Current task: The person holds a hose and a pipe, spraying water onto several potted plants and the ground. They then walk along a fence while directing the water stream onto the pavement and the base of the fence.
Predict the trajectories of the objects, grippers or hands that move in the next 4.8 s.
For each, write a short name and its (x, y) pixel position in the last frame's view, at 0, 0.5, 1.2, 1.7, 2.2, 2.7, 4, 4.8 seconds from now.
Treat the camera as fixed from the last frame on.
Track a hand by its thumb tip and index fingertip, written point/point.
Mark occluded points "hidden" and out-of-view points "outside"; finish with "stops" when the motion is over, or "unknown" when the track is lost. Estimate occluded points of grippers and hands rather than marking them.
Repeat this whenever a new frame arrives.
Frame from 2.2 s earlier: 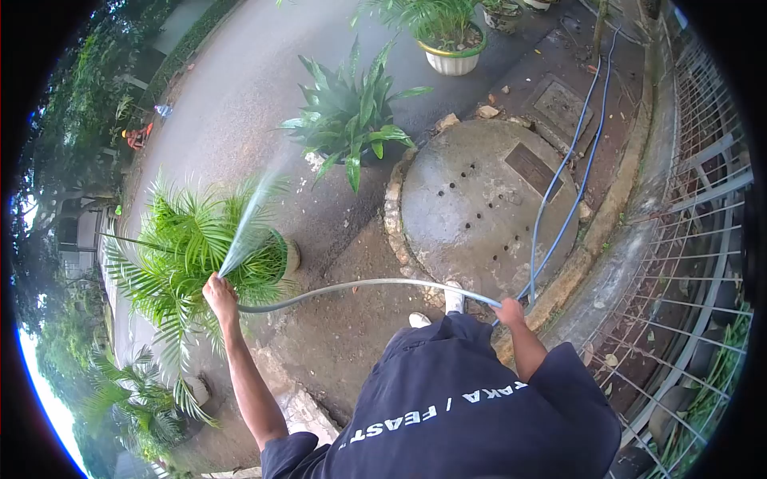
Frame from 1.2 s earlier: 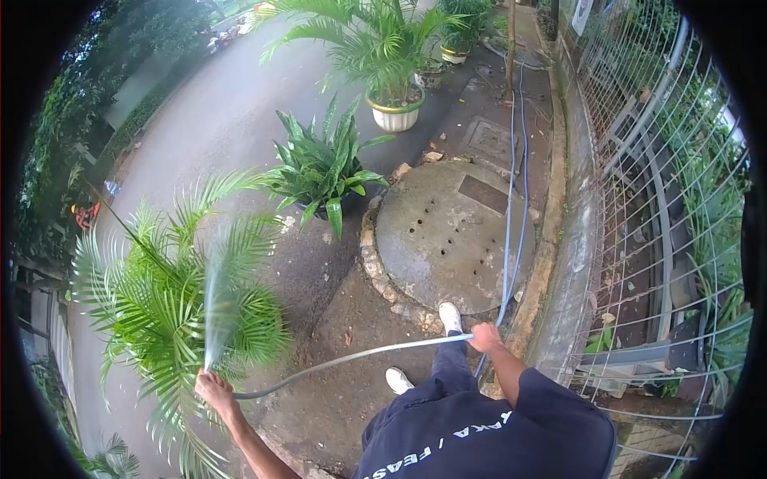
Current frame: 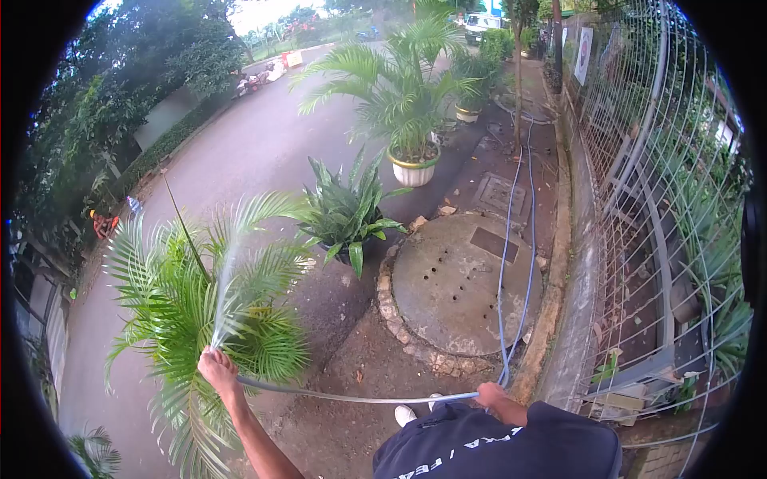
blue garden hose: (366, 400) (377, 376) (394, 350) (386, 352) (336, 394) (392, 379) (456, 366) (365, 416)
left hand: (204, 350)/(215, 359) (196, 337)/(210, 349) (236, 265)/(246, 278) (228, 276)/(239, 288) (203, 273)/(213, 286) (409, 306)/(411, 322) (453, 374)/(451, 390) (357, 432)/(359, 428)
right hand: (475, 399)/(483, 395) (478, 382)/(489, 379) (494, 377)/(502, 377) (485, 376)/(496, 377) (451, 423)/(461, 389) (446, 353)/(452, 342) (483, 321)/(477, 334) (415, 398)/(403, 409)

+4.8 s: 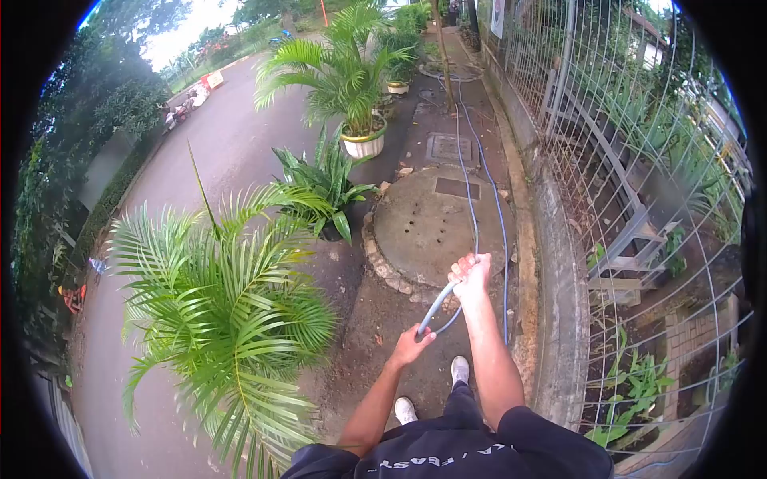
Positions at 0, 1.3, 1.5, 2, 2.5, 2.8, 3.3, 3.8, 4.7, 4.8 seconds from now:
blue garden hose: (436, 304) (437, 449) (427, 455) outside outside outside outside outside outside hidden
left hand: (430, 334)/(427, 335) outside outside outside outside outside outside outside outside outside
right hand: (477, 254)/(472, 265) (535, 385)/(531, 406) (533, 398)/(530, 415) (463, 452)/(456, 467) outside outside outside unknown

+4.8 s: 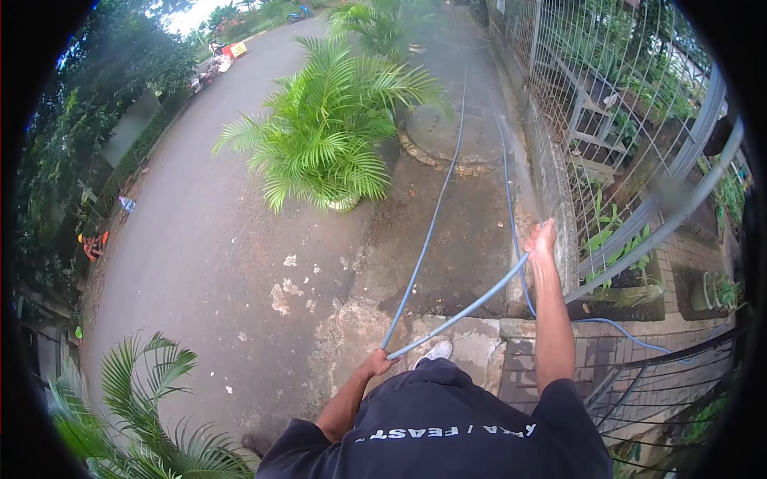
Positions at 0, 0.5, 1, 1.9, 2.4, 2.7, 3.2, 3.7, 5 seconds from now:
blue garden hose: (463, 314) (464, 342) (453, 349) (409, 405) (442, 388) (441, 384) (400, 359) (435, 352) (364, 410)
left hand: (402, 357)/(388, 365) (400, 373)/(388, 377) (388, 383)/(379, 388) (356, 439)/(350, 446) (375, 391)/(363, 392) (371, 386)/(363, 385) (322, 331)/(316, 336) (357, 329)/(354, 329) (304, 397)/(301, 396)
right hand: (553, 218)/(539, 229) (563, 240)/(548, 253) (554, 262)/(539, 274) (489, 337)/(476, 349) (536, 331)/(522, 345) (536, 323)/(523, 336) (511, 317)/(504, 329) (520, 296)/(515, 307) (469, 377)/(452, 386)

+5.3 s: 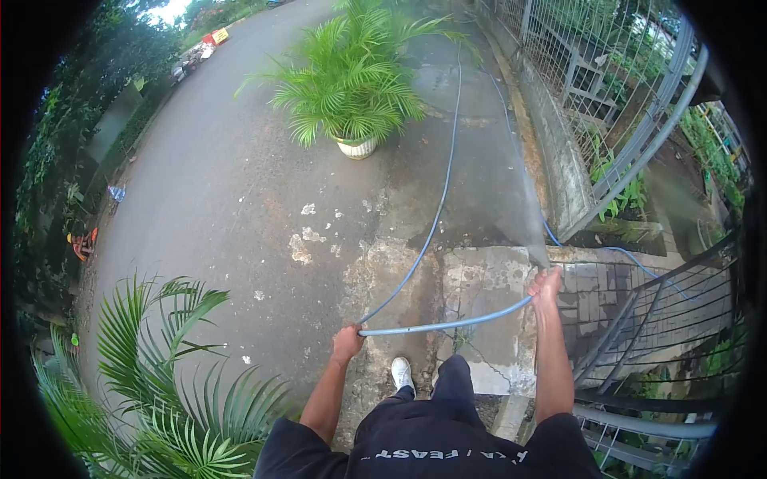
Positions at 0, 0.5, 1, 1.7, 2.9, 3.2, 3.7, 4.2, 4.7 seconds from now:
blue garden hose: (449, 325) (464, 361) (468, 380) (445, 401) (424, 411) (424, 414) (423, 420) (426, 416) (428, 413)
left hand: (367, 332)/(361, 333) (381, 353)/(372, 357) (381, 372)/(372, 375) (367, 387)/(359, 388) (355, 396)/(347, 396) (354, 391)/(348, 392) (347, 386)/(336, 386) (354, 399)/(346, 397) (358, 398)/(351, 397)
right hand: (557, 265)/(544, 276) (570, 298)/(556, 309) (573, 315)/(559, 327) (562, 342)/(545, 355) (539, 372)/(521, 383) (528, 371)/(509, 384) (523, 379)/(506, 392) (535, 379)/(516, 391) (543, 376)/(524, 387)

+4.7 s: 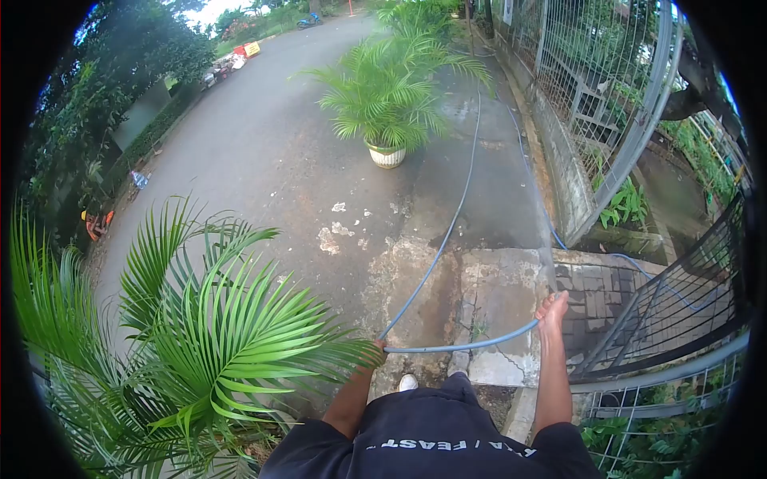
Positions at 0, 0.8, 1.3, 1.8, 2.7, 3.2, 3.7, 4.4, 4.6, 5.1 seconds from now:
blue garden hose: (465, 346) (465, 330) (465, 324) (463, 322) (459, 332) (459, 340) stops
right hand: (566, 290)/(552, 300) (575, 277)/(558, 285) (572, 264)/(556, 272) (567, 260)/(551, 267) (559, 267)/(542, 275) (556, 275)/(539, 283) (558, 275)/(541, 282) (555, 274)/(538, 283) stops

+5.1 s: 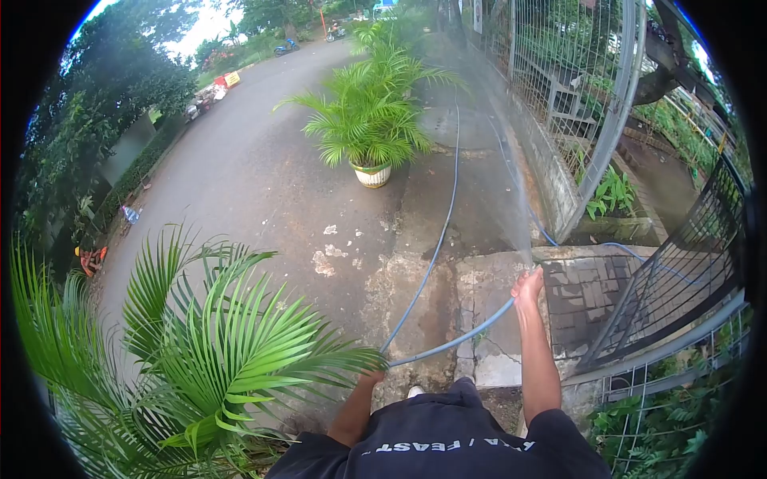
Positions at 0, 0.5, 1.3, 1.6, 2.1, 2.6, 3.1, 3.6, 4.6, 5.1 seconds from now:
right hand: (541, 267)/(526, 275) (540, 266)/(526, 275) (532, 259)/(522, 268) (533, 259)/(521, 268) (526, 255)/(517, 265) (530, 257)/(519, 266) (534, 255)/(521, 265) (536, 253)/(522, 262) (536, 258)/(523, 269) (537, 261)/(523, 272)

